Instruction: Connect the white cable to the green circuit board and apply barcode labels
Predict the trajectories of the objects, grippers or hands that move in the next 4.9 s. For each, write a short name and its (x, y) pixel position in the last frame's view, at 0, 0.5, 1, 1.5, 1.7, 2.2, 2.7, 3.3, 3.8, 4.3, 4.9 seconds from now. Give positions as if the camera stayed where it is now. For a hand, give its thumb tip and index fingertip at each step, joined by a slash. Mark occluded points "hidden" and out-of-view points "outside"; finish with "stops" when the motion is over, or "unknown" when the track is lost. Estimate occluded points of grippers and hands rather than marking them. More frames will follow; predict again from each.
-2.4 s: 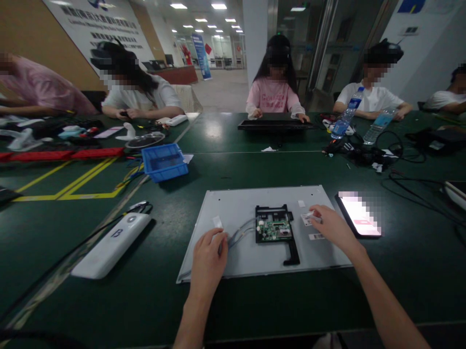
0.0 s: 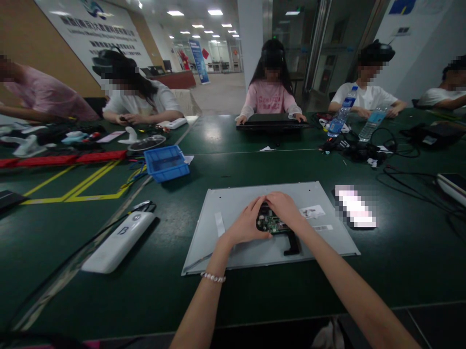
short white ribbon cable: (310, 211) (310, 211) (310, 211) (310, 211) (308, 211) (299, 215) (295, 222) (294, 220) stops
right hand: (269, 200)/(266, 202) (268, 204)/(264, 205) (268, 204)/(263, 204) (308, 207)/(297, 203) (316, 214)/(306, 212) (306, 215)/(304, 213) (301, 220)/(296, 220) (298, 222)/(293, 222) (299, 221)/(295, 220) (299, 225)/(293, 223) (305, 217)/(300, 217)

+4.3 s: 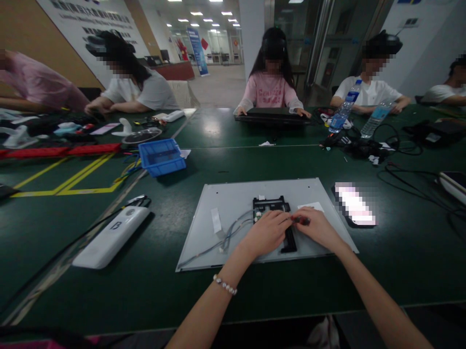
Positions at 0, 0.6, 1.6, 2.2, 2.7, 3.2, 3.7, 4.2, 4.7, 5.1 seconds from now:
long white ribbon cable: (216, 219) hidden (216, 222) (230, 233) (231, 232) (229, 227) (231, 226) (234, 232) (230, 224) (226, 225)
short white ribbon cable: (293, 218) (292, 215) (294, 221) (292, 222) (290, 224) (290, 224) (290, 224) (290, 224) (292, 222) (303, 211)
left hand: (285, 231)/(294, 225) (251, 204)/(256, 195) (212, 208)/(213, 207) (228, 218)/(229, 217) (228, 218)/(229, 219) (222, 222)/(225, 213) (232, 236)/(238, 226) (241, 244)/(237, 229) (235, 244)/(240, 236) (222, 227)/(225, 223)
right hand: (297, 223)/(291, 221) (304, 215)/(298, 215) (303, 216)/(297, 215) (296, 221)/(286, 212) (249, 244)/(235, 240) (241, 244)/(238, 245) (240, 270)/(235, 250) (291, 230)/(282, 222) (298, 228)/(291, 224) (314, 217)/(304, 212)

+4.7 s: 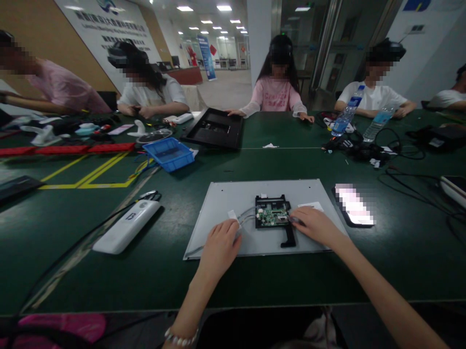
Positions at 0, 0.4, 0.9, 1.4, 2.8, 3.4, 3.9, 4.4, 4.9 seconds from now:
long white ribbon cable: (234, 217) (230, 217) (225, 209) stops
short white ribbon cable: (291, 218) (303, 208) (308, 206) stops
small white square tab: (264, 196) (264, 196) (264, 196) (266, 196) (297, 196) (297, 196) (297, 195) (267, 194) (264, 195)
left hand: (238, 236)/(242, 228) (226, 219)/(229, 216) (225, 222)/(230, 217) (265, 198)/(265, 199) (276, 198)/(278, 197) (270, 219)/(264, 195) (271, 223)/(262, 195) stops
right hand: (297, 224)/(290, 220) (312, 214)/(304, 210) (320, 212)/(311, 206) (317, 211)/(309, 208) (312, 211)/(309, 199) (305, 205)/(301, 198) (301, 196)/(297, 196) (270, 194)/(270, 197) (269, 196)/(267, 200)

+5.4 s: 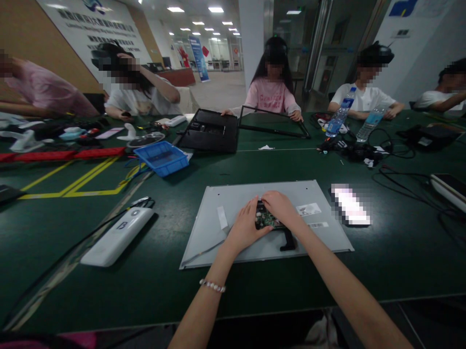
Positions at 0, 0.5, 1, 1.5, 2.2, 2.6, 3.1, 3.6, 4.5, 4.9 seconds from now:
long white ribbon cable: (222, 217) (222, 217) (222, 217) (222, 217) (222, 217) (222, 217) (222, 217) (222, 214) (237, 231) (232, 227)
short white ribbon cable: (309, 209) (309, 209) (309, 209) (304, 207) (291, 218) (291, 217) (291, 219) (292, 219) (290, 220) (289, 223)
left hand: (270, 228)/(260, 198) (270, 228)/(260, 198) (270, 228)/(260, 198) (271, 228)/(261, 197) (291, 235)/(295, 223) (290, 235)/(293, 224) (258, 209)/(262, 199) (222, 215)/(224, 204) (229, 222)/(229, 218) (233, 239)/(240, 232)
right hand: (267, 201)/(264, 203) (267, 202)/(265, 200) (313, 208)/(308, 201) (309, 210)/(305, 206) (295, 219)/(292, 219) (296, 219)/(291, 219) (299, 213)/(295, 213) (299, 215)/(294, 215) (285, 221)/(276, 217) (242, 271)/(235, 249)

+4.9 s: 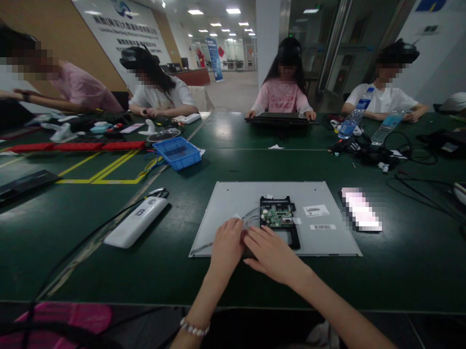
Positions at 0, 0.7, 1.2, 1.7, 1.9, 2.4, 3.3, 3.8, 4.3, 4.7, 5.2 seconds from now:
long white ribbon cable: (239, 220) (244, 227) (238, 219) (229, 205) (229, 210) stops
short white ribbon cable: (295, 221) (295, 221) (296, 220) (314, 209) stops
small white square tab: (269, 197) (269, 197) (269, 197) (269, 197) (269, 197) (271, 196) (293, 199) (306, 201) (306, 201) (306, 200) (273, 197)
left hand: (239, 232)/(246, 225) (249, 237)/(244, 219) (245, 232)/(251, 227) (229, 218)/(234, 215) (233, 221)/(234, 219) (269, 199)/(269, 200) unknown
right hand: (247, 263)/(241, 241) (272, 258)/(261, 240) (303, 227)/(296, 220) (328, 219)/(318, 213) (331, 221)/(321, 213) (327, 220)/(318, 215) (328, 219)/(320, 214) (325, 218)/(320, 211) (311, 210)/(308, 206) (308, 200)/(306, 203) (277, 199)/(277, 202)

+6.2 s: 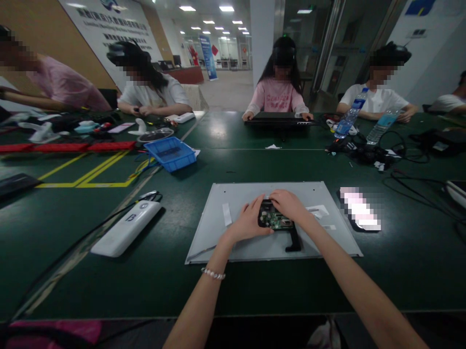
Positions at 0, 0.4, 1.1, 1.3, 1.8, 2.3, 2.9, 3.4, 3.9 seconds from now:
small white square tab: (268, 197) (269, 196) (271, 197) (271, 197) (272, 197) (306, 198) (305, 197) (304, 197) (292, 191)
left hand: (272, 232)/(265, 196) (271, 231)/(266, 194) (251, 195)/(251, 187) (270, 202)/(271, 196) (272, 195)/(272, 198) (306, 198)/(303, 200) (275, 203)/(269, 187) (273, 208)/(266, 191) (273, 208)/(266, 192)
right hand: (274, 200)/(270, 202) (276, 198)/(272, 198) (320, 213)/(315, 203) (321, 212)/(316, 207) (323, 211)/(317, 207) (323, 210)/(316, 206) (321, 207)/(316, 203) (308, 201)/(304, 201) (295, 193)/(292, 193)

